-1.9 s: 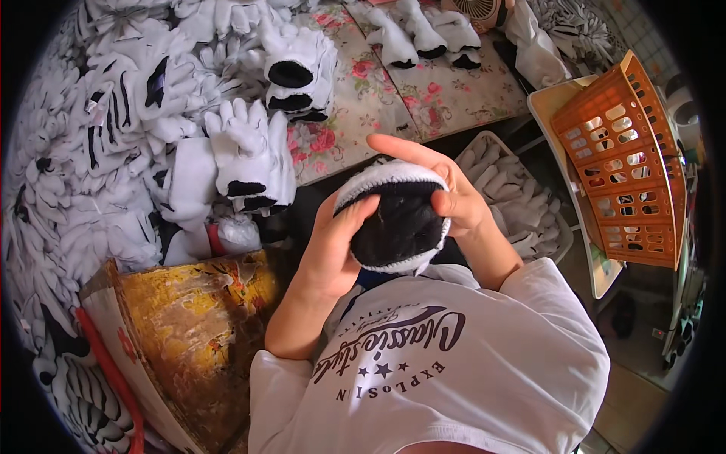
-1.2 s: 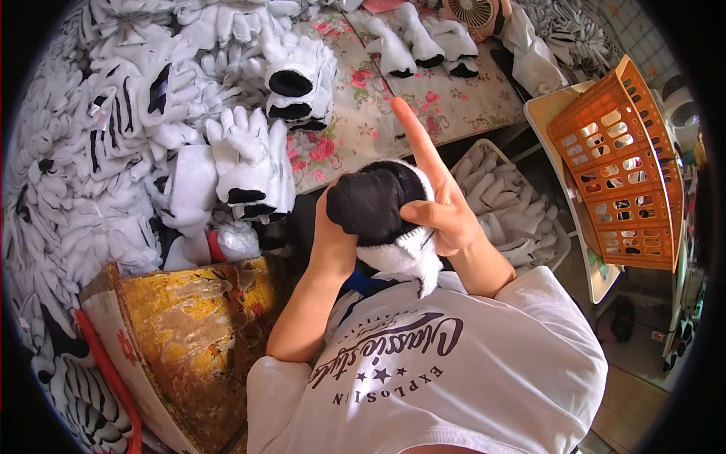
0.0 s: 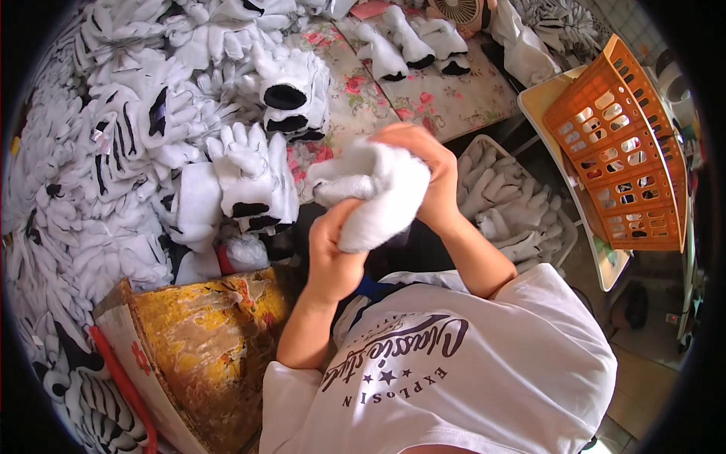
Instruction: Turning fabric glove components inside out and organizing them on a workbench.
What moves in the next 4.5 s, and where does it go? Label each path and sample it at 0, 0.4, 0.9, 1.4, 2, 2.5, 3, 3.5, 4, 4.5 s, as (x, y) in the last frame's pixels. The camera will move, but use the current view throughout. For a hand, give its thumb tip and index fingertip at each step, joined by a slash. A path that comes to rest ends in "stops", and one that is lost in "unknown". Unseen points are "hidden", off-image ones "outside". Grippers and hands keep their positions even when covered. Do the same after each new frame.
white fleece glove with black lining: (374, 191) (386, 230) (386, 223) (354, 179) (265, 39) (259, 68) (271, 63) stops
white fleece glove with black lining: (383, 54) (383, 54) (383, 54) (383, 54) (383, 54) (383, 54) (381, 51) (403, 102) (390, 150) (394, 164)
left hand: (364, 224)/(368, 206) (333, 206)/(371, 195) (361, 247)/(377, 198) (341, 186)/(320, 185) (254, 62)/(249, 42) (256, 105)/(252, 95) (258, 101)/(265, 69) (315, 114)/(294, 75) (394, 183)/(389, 166) (382, 176)/(365, 175)
right hand: (383, 167)/(381, 142) (411, 179)/(378, 194) (404, 169)/(378, 189) (382, 217)/(373, 187) (292, 55)/(280, 31) (282, 105)/(276, 82) (391, 80)/(389, 66) (412, 114)/(420, 104) (393, 166)/(403, 141) (400, 167)/(424, 154)

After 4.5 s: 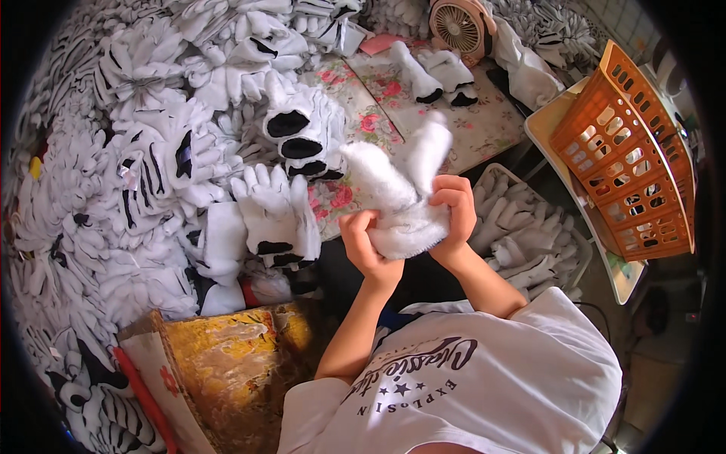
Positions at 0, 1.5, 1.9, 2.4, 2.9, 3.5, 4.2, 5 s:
white fleece glove with black lining: (406, 207) (392, 222) (396, 201) (385, 168) stops
white fleece glove with black lining: (417, 76) (417, 76) (417, 76) (417, 76) (409, 99) (420, 186) (410, 205) (420, 250)
left hand: (396, 217)/(380, 217) (383, 233)/(372, 230) (374, 235)/(355, 213) (353, 273)/(342, 258) (374, 250)/(364, 233) (399, 217)/(394, 202) (414, 240)/(401, 231) (397, 245)/(405, 219)
right hand: (412, 208)/(434, 195) (415, 233)/(407, 190) (414, 184)/(398, 164) (426, 152)/(425, 138) (417, 109)/(421, 105) (421, 214)/(412, 171) (416, 208)/(418, 170) (439, 228)/(395, 179)

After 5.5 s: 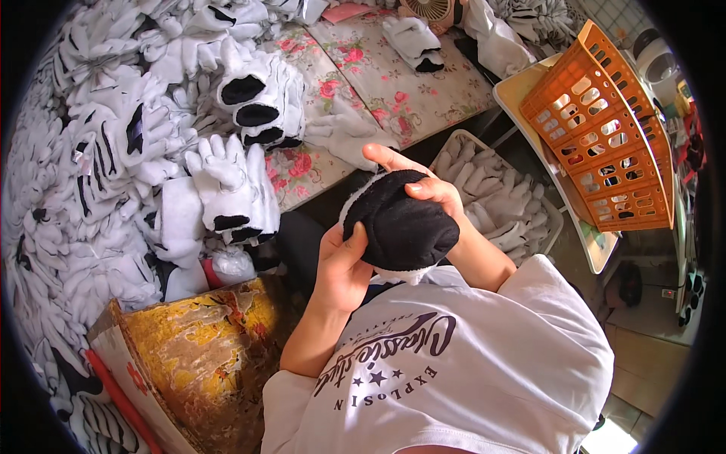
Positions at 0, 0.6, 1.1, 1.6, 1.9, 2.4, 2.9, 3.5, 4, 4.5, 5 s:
white fleece glove with black lining: (397, 225) (392, 221) (384, 218) (376, 228) (367, 221) (381, 222) (363, 210) (362, 193) (350, 135) (361, 149) (353, 130)
left hand: (352, 224)/(379, 198) (379, 246)/(384, 199) (379, 234)/(376, 202) (363, 255)/(369, 208) (358, 236)/(345, 220) (385, 247)/(369, 204) (344, 227)/(328, 207) (388, 231)/(382, 214) (355, 232)/(344, 216) (353, 137)/(342, 129) (367, 150)/(353, 120)
right hand: (416, 191)/(357, 149) (395, 168)/(346, 150) (397, 181)/(379, 140) (387, 182)/(352, 169) (383, 235)/(363, 178) (384, 178)/(360, 163) (370, 233)/(365, 168) (376, 188)/(367, 165) (387, 150)/(374, 131) (395, 145)/(380, 127) (391, 153)/(378, 127)

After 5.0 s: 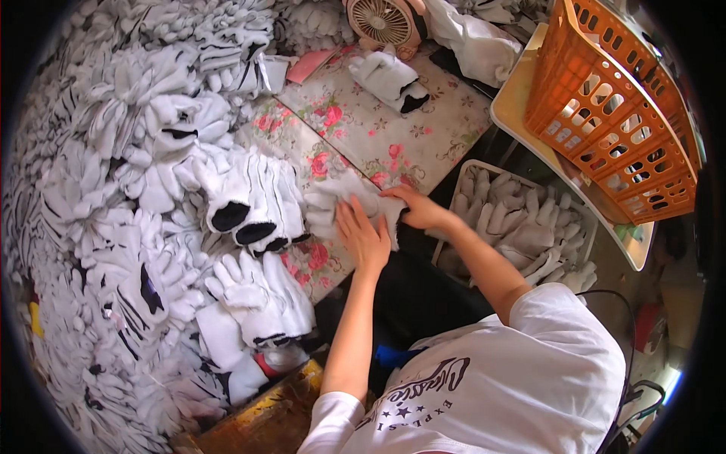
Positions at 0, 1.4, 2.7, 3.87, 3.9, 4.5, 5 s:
white fleece glove with black lining: (357, 210) hidden (370, 324) (370, 324) (370, 324) hidden hidden
white fleece glove with black lining: (388, 77) (336, 286) (403, 402) (399, 322) (387, 312) (360, 219) (364, 221)
left hand: (379, 222)/(354, 198) (381, 284)/(358, 301) (366, 371)/(384, 340) (400, 353)/(363, 318) (396, 359)/(352, 309) (390, 189)/(357, 165) (391, 206)/(371, 188)
right hand: (403, 216)/(382, 194) (370, 289)/(401, 275) (443, 377)/(406, 375) (407, 289)/(359, 275) (401, 274)/(348, 261) (386, 212)/(378, 199) (427, 110)/(432, 99)

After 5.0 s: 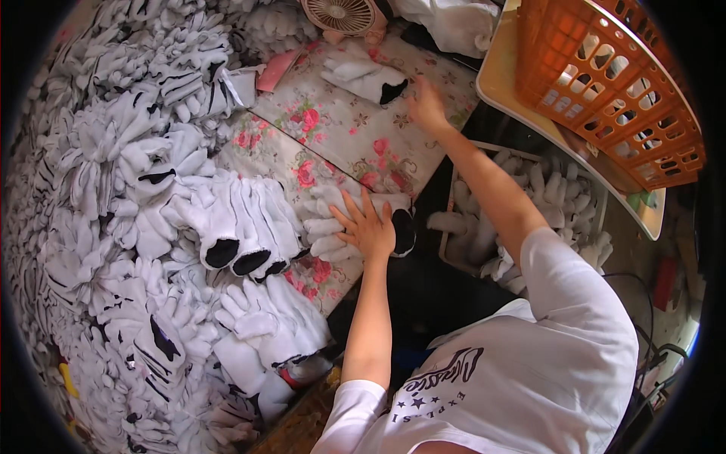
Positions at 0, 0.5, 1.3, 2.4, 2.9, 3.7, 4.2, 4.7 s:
white fleece glove with black lining: (361, 225) (359, 226) (324, 281) (324, 281) (324, 281) (324, 281) (324, 281) (335, 240)
white fleece glove with black lining: (368, 79) (373, 95) (405, 276) (387, 389) (411, 387) (407, 355) (400, 333) (350, 220)
left hand: (387, 204)/(362, 189) (386, 207)/(361, 190) (406, 297)/(394, 297) (349, 382)/(360, 351) (388, 405)/(380, 355) (379, 369)/(364, 360) (390, 368)/(356, 353) (367, 266)/(328, 257)
right hand: (407, 95)/(411, 82) (388, 108)/(388, 94) (426, 265)/(416, 247) (402, 399)/(387, 377) (425, 356)/(383, 358) (423, 372)/(404, 340) (434, 293)/(385, 284) (391, 217)/(383, 194)

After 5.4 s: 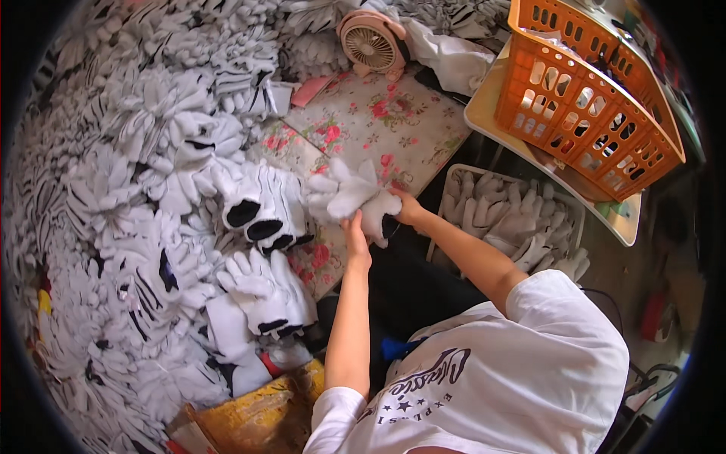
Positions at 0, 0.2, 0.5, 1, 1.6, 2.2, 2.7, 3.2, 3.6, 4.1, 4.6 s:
white fleece glove with black lining: hidden (382, 147) (411, 118) (428, 99) stops
white fleece glove with black lining: hidden (379, 150) (404, 124) (413, 113) stops
white fleece glove with black lining: (349, 207) (375, 155) (398, 133) (408, 139) stops
white fleece glove with black lining: (361, 196) (370, 159) (391, 144) (385, 166) stops
white fleece glove with black lining: hidden hidden hidden (502, 250) (507, 243) (539, 207) (403, 248) (395, 267) (370, 268) (363, 291) (388, 285)
left hand: (358, 211)/(347, 204) (359, 201)/(345, 194) (367, 242)/(369, 240) (370, 318)/(385, 323) (397, 382)/(404, 369) (417, 398)/(414, 372) (427, 292)/(407, 273) (399, 294)/(381, 281) (397, 297)/(389, 282) (405, 285)/(375, 279) (345, 250)/(348, 226)
right hand: (384, 211)/(382, 189) (401, 159)/(399, 138) (430, 150)/(418, 126) (491, 201)/(491, 175) (501, 254)/(501, 246) (560, 174)/(554, 169) (454, 210)/(432, 211) (400, 302)/(399, 259) (413, 283)/(390, 264) (406, 282)/(402, 273) (434, 258)/(430, 250)

